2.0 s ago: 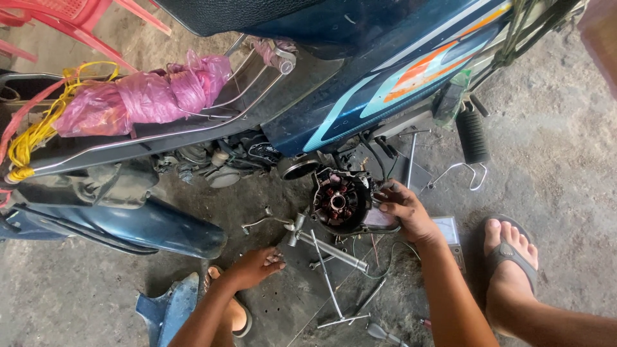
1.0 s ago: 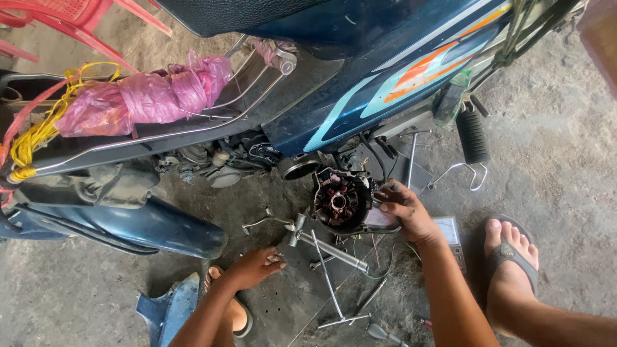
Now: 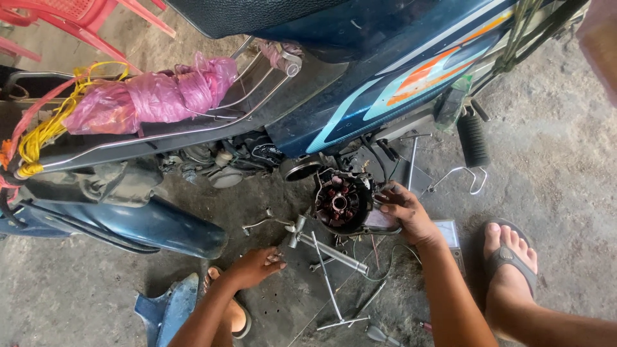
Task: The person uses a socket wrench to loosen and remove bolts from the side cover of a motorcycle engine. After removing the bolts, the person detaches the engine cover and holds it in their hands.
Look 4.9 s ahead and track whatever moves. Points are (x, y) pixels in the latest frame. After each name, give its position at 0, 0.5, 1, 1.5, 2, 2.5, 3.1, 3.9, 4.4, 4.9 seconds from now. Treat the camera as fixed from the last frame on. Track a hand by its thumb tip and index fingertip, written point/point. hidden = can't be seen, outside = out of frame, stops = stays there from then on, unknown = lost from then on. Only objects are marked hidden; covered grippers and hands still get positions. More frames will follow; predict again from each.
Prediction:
black engine side cover with stator coils: (350, 204) (343, 202) (358, 222) (361, 217) (384, 208) (383, 219) (386, 220) (376, 221) (366, 219) (352, 213)
left hand: (284, 264)/(277, 259) (295, 244)/(296, 229) (312, 222)/(337, 204) (314, 222)/(340, 201) (334, 213)/(365, 189) (336, 218)/(364, 200) (338, 223)/(365, 205) (330, 221)/(359, 203) (318, 220)/(345, 199) (305, 212)/(327, 193)
right hand: (383, 210)/(381, 192) (378, 206)/(373, 186) (395, 214)/(385, 195) (371, 153)/(371, 136) (415, 138)/(419, 140) (421, 123)/(417, 106) (463, 85)/(402, 87) (447, 84)/(399, 93) (448, 82)/(397, 92) (427, 155)/(420, 170)

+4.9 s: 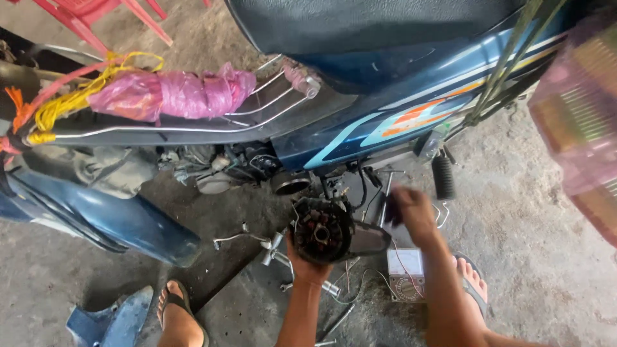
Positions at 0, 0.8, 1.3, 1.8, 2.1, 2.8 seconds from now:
black engine side cover with stator coils: (332, 232) (351, 203) (357, 208) stops
left hand: (290, 226)/(312, 209) (260, 233)/(289, 212) (244, 232)/(275, 210) (281, 227)/(278, 224) (271, 223)/(264, 212) (208, 315)/(207, 288)
right hand: (404, 183)/(396, 197) (383, 222)/(376, 219) (397, 210)/(383, 216) (391, 207)/(399, 210) (359, 215)/(375, 195) outside/(360, 310)

